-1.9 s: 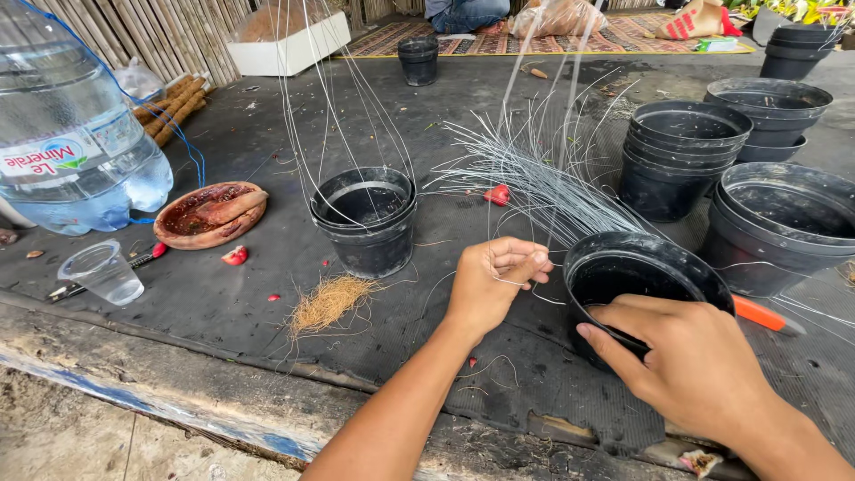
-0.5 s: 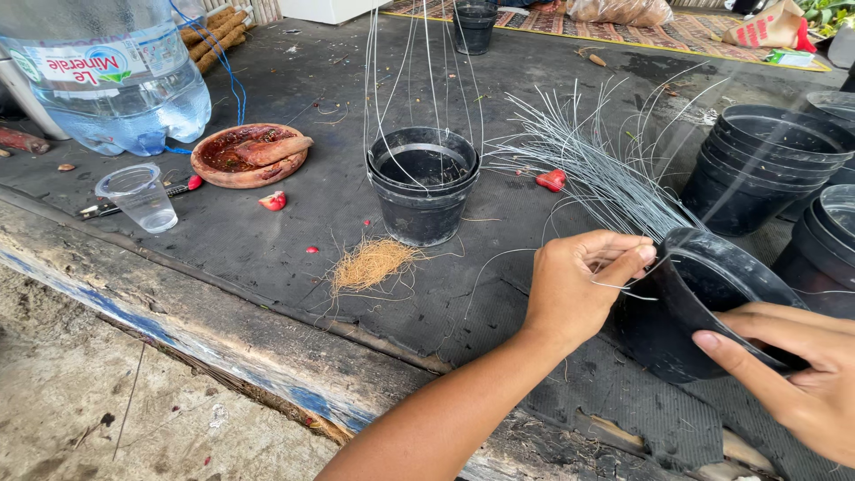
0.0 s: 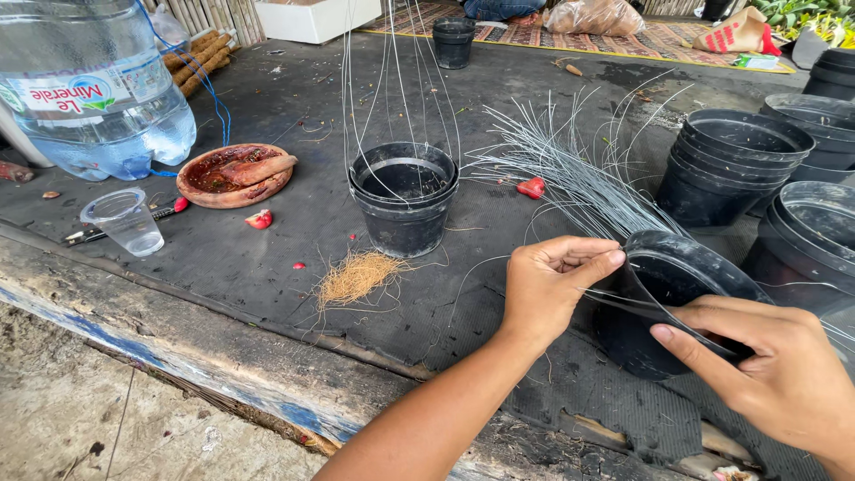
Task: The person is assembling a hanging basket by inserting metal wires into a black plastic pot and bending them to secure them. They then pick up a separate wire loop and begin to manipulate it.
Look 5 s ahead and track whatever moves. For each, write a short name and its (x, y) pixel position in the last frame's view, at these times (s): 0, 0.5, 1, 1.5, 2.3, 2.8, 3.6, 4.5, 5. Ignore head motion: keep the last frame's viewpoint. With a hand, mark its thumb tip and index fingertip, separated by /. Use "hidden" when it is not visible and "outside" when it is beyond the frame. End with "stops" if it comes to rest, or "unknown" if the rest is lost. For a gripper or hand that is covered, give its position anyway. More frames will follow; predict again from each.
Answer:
black plastic pot: (672, 305) (665, 304) (655, 319) (650, 320) (654, 323) (683, 315) (703, 313) (700, 323) (701, 323)
multi-strand metal wire hanger: (695, 307) (731, 314) (762, 261) (749, 290) (658, 193) (614, 100) (495, 158) (662, 142) (820, 170)
left hand: (620, 259)/(616, 244) (612, 263)/(616, 254) (618, 269)/(621, 260) (617, 289)/(614, 273) (612, 262)/(612, 250) (629, 256)/(626, 249) (640, 268)/(644, 261) (612, 296)/(631, 260) (609, 308)/(613, 293)
right hand: (662, 335)/(671, 325) (659, 329)/(664, 308) (614, 294)/(627, 294) (613, 326)/(627, 309) (626, 314)/(647, 320) (622, 308)/(640, 258) (640, 323)/(669, 258) (630, 345)/(629, 297) (608, 353)/(608, 303)

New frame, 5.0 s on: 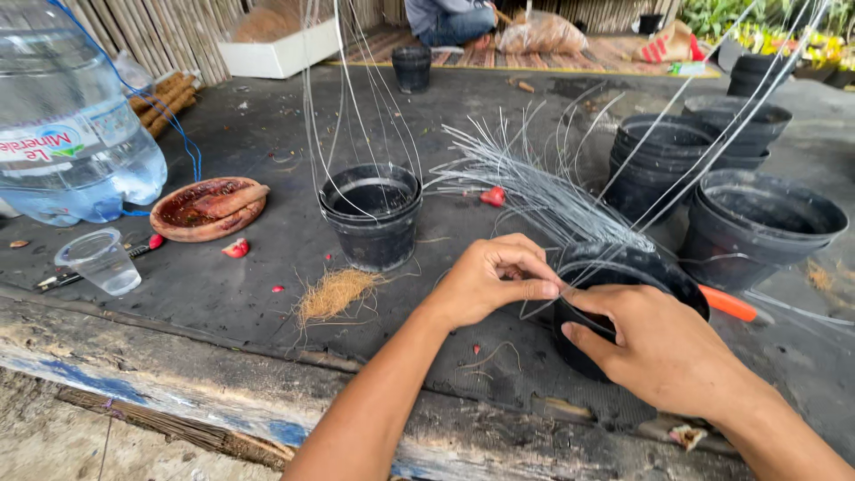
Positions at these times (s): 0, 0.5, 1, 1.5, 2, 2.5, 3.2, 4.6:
black plastic pot: (621, 297) (606, 329) (609, 323) (605, 322) (609, 325) (607, 325) (618, 327) (606, 331)
multi-strand metal wire hanger: (695, 167) (683, 154) (625, 166) (615, 148) (609, 153) (597, 162) (600, 163) (582, 206)
right hand: (550, 330)/(549, 288) (594, 329)/(568, 298) (560, 288)/(539, 278) (552, 272)/(549, 262) (553, 274)/(553, 265) (553, 273)/(550, 266) (575, 279)/(568, 274) (569, 280)/(562, 275)

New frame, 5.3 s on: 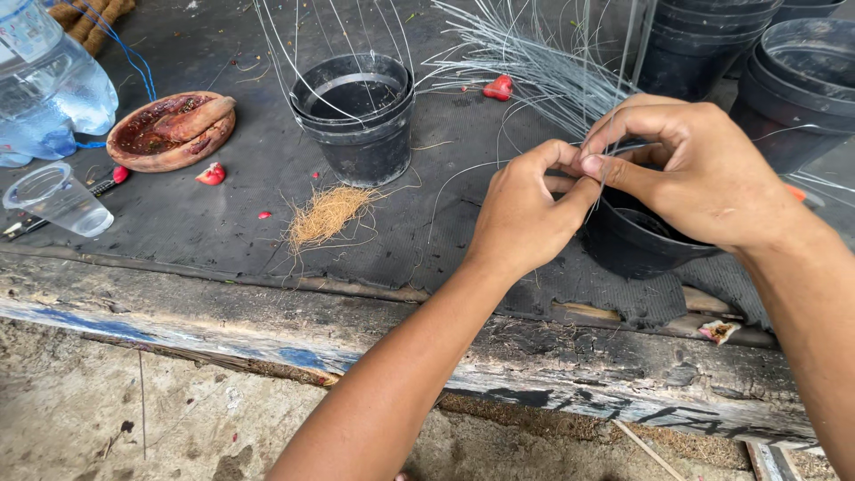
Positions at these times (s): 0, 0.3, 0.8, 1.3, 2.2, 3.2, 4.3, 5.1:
black plastic pot: (641, 230) (645, 225) (655, 221) (701, 211) (733, 216) (747, 246) (732, 235) (736, 233)
multi-strand metal wire hanger: (617, 73) (628, 55) (713, 80) (854, 102) (823, 118) outside (728, 115) (718, 87)
left hand: (596, 180)/(589, 177) (607, 166)/(591, 171) (605, 162)/(593, 159) (629, 147)/(613, 144) (645, 148)/(646, 138) (706, 158)/(692, 155) (728, 96)/(733, 119) (732, 121)/(721, 116)
right hand: (589, 167)/(587, 162) (599, 157)/(593, 150) (611, 142)/(606, 140) (639, 128)/(631, 119) (685, 124)/(673, 118) (717, 125)/(716, 130) (717, 132)/(718, 134) (722, 137)/(722, 129)

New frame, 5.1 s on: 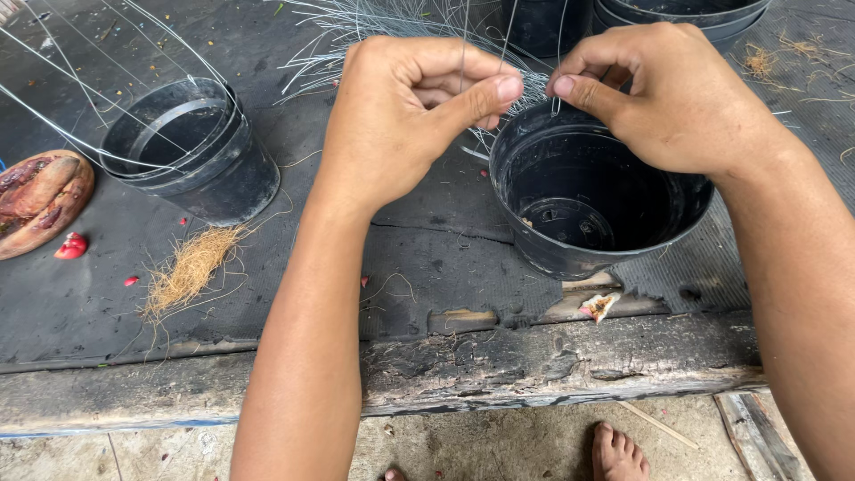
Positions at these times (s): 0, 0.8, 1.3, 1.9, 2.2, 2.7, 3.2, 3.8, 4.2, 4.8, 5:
black plastic pot: (597, 190) (572, 189) (583, 169) (560, 190) (561, 190) (535, 198) (502, 234) (527, 238) (517, 236) (517, 236) (523, 219)
multi-strand metal wire hanger: (521, 37) (482, 40) (430, 28) (547, 98) (535, 139) outside outside outside outside (540, 225) (419, 76)
left hand: (521, 83)/(517, 76) (485, 113)/(467, 121) (425, 110)/(411, 156) (465, 191)/(476, 189) (422, 188)/(427, 183) (359, 144)/(384, 155) (352, 151)/(382, 163) (335, 167)/(369, 175) (360, 207)/(381, 204) (448, 292)/(463, 278) (456, 267)/(477, 248)
right hand: (555, 88)/(559, 77) (542, 100)/(547, 44) (563, 243)/(580, 230) (551, 259)/(578, 245) (548, 258)/(594, 248) (498, 250)/(539, 228) (427, 233)/(444, 205) (407, 232)/(429, 205) (551, 158)/(534, 211) (653, 275)/(648, 220) (632, 258)/(637, 233)

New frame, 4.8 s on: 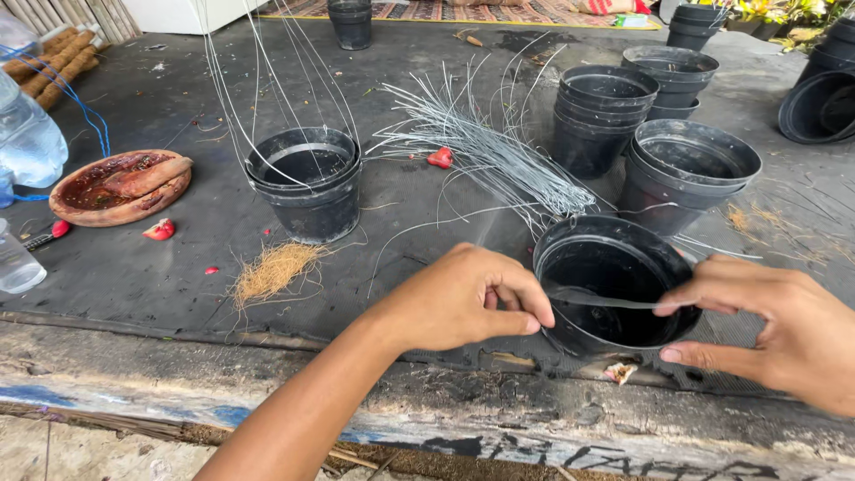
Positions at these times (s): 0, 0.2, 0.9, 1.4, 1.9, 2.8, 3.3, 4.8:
black plastic pot: (612, 287) (609, 280) (604, 268) (595, 265) (589, 267) (589, 273) (593, 275) (599, 274)
multi-strand metal wire hanger: (594, 297) (530, 177) (566, 129) (559, 108) (577, 107) (629, 109) (627, 110) (597, 112)
left hand: (532, 327)/(542, 320) (543, 309)/(557, 299) (532, 323)/(525, 313) (518, 300)/(503, 290) (506, 320)/(491, 302) (525, 258)/(525, 258) (529, 256)/(522, 243) (519, 235)/(519, 224)
right hand: (671, 355)/(667, 314) (661, 335)/(663, 319) (639, 298)/(664, 290) (625, 283)/(646, 276) (629, 283)/(649, 276) (615, 307)/(638, 313) (612, 320)/(629, 322) (603, 321)/(622, 326)

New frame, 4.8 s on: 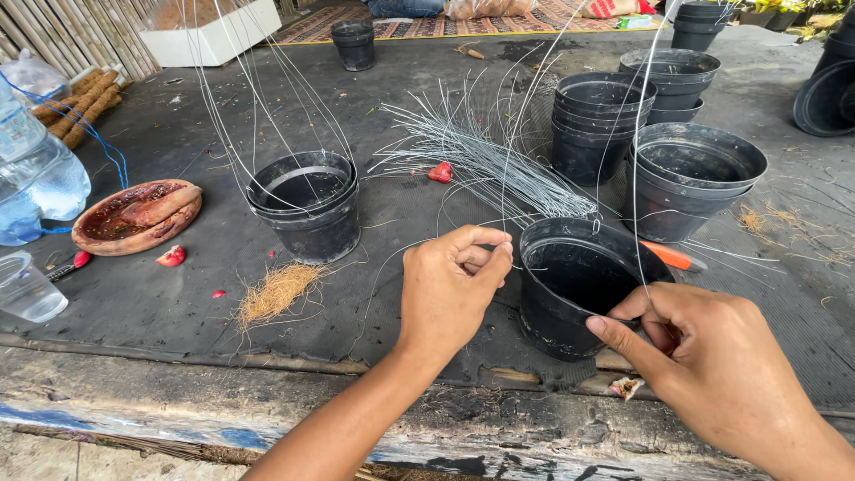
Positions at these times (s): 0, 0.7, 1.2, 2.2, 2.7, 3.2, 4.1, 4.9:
multi-strand metal wire hanger: (581, 120) (583, 100) (581, 51) (545, 116) (582, 115) (518, 131) (555, 168) (556, 174)
left hand: (508, 248)/(509, 237) (516, 252)/(512, 245) (528, 248)/(527, 243) (515, 274)/(520, 265) (521, 273)/(525, 263) (511, 295)/(534, 269) (533, 320)/(553, 293) (532, 335)/(545, 311)
right hand: (602, 333)/(623, 338) (597, 332)/(625, 342) (561, 305)/(587, 320) (531, 302)/(540, 276) (536, 303)/(542, 279) (533, 321)/(536, 299) (558, 341)/(568, 346) (553, 355)/(559, 354)

